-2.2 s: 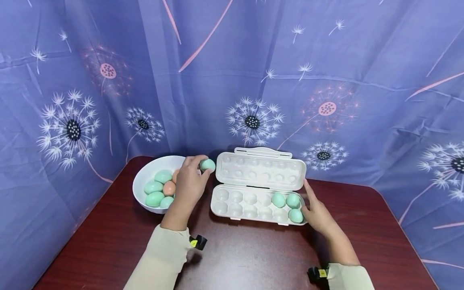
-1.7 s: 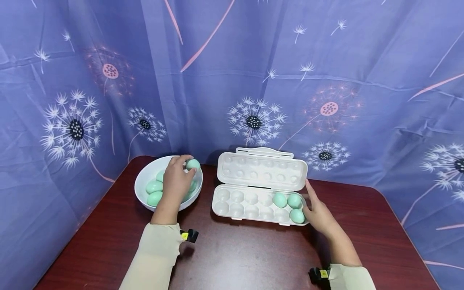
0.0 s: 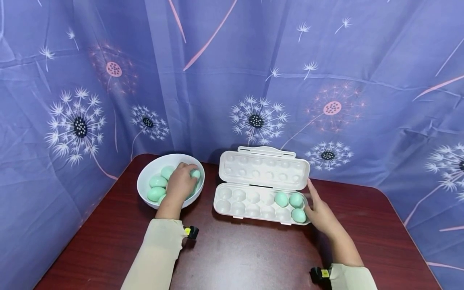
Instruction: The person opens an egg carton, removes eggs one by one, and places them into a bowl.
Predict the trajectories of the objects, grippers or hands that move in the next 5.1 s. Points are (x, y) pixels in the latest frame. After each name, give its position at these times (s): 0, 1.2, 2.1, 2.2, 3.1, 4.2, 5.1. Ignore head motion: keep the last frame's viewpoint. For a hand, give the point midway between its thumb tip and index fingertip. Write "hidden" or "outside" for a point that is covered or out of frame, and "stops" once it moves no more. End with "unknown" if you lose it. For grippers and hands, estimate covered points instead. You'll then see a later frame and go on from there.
left hand: (199, 172) (199, 175) (254, 179) (261, 183) (285, 195) (288, 201) (290, 200)

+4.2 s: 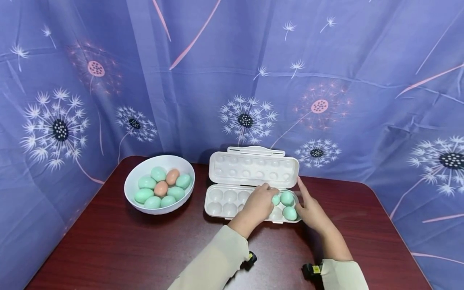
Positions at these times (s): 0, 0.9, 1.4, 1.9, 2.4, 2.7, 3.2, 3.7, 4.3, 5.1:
mint green egg: (276, 199) (277, 198) (270, 194) (249, 184) (224, 176) (205, 172) (179, 166) (171, 171) (171, 178) (172, 178)
left hand: (279, 199) (281, 198) (274, 194) (254, 184) (228, 176) (210, 171) (185, 166) (176, 170) (176, 177) (176, 176)

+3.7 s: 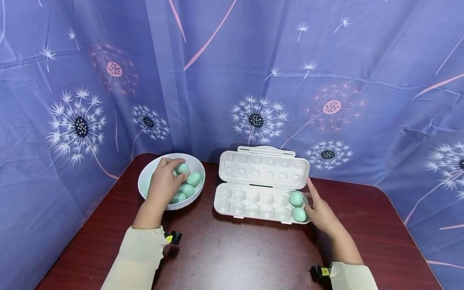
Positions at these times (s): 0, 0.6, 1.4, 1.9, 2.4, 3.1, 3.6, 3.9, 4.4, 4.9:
left hand: (187, 168) (187, 174) (187, 173) (186, 171) (186, 169) (217, 173) (247, 187) (267, 193) (289, 205) (303, 210)

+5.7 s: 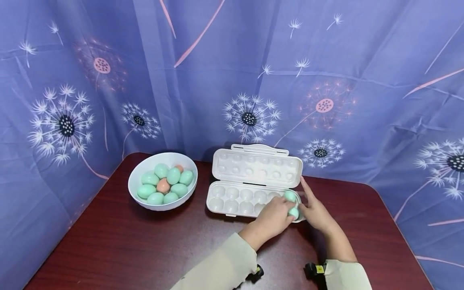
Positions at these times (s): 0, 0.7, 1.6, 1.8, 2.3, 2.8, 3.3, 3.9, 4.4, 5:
mint green egg: (294, 213) (292, 211) (278, 204) (273, 199) (248, 184) (217, 171) (189, 164) (165, 162) (159, 169) (159, 172)
left hand: (297, 211) (297, 209) (283, 203) (277, 199) (251, 184) (220, 171) (192, 162) (168, 159) (160, 166) (161, 169)

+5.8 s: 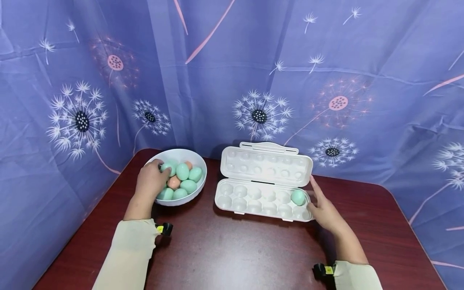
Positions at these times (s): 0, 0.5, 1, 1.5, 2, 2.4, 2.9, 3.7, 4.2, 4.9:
left hand: (167, 166) (167, 165) (168, 159) (196, 161) (215, 167) (234, 172) (255, 181) (291, 196) (303, 195) (304, 197)

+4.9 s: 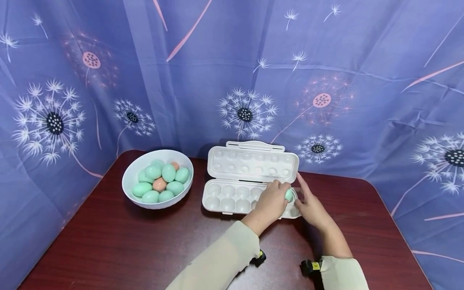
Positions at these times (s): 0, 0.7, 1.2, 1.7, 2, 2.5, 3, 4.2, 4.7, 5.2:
mint green egg: (289, 195) (289, 196) (288, 195) (286, 192) (283, 191) (270, 189) (251, 185) (176, 170) (157, 178) (156, 183)
left hand: (291, 195) (291, 195) (292, 195) (290, 192) (286, 191) (274, 189) (255, 185) (181, 169) (162, 176) (159, 181)

